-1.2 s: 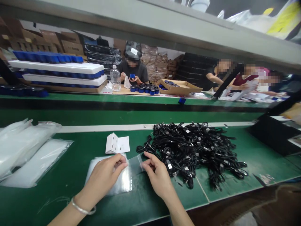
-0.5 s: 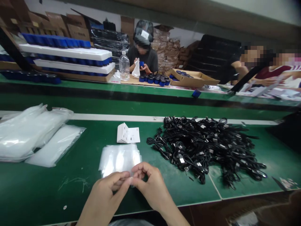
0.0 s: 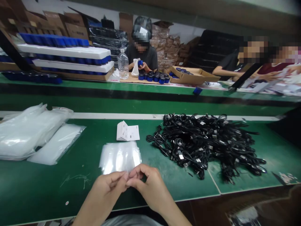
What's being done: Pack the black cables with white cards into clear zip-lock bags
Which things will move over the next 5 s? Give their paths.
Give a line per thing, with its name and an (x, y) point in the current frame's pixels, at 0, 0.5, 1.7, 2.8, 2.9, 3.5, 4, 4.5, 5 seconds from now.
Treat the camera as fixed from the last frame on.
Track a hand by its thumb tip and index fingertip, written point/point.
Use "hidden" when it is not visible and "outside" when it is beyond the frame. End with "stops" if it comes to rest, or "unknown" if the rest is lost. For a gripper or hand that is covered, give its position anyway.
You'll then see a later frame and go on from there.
clear zip-lock bag: (128, 175) (131, 176) (133, 172) (135, 171) (134, 171) (132, 166) (132, 165) (116, 148) (115, 147)
white folded card: hidden hidden hidden hidden hidden (132, 134) (133, 135) (123, 175) (137, 183)
left hand: (129, 175)/(131, 185) (131, 180)/(134, 174) (133, 181)/(130, 189) (127, 177)/(126, 188) (126, 176)/(126, 187) (126, 171)/(127, 179) (127, 169)/(127, 179) (111, 157)/(113, 163) (112, 161)/(113, 169)
right hand: (127, 182)/(129, 180) (135, 179)/(131, 184) (138, 181)/(133, 182) (118, 117)/(124, 128) (120, 117)/(125, 128) (125, 127)/(129, 132) (126, 127)/(127, 129) (129, 176)/(125, 183) (132, 184)/(128, 189)

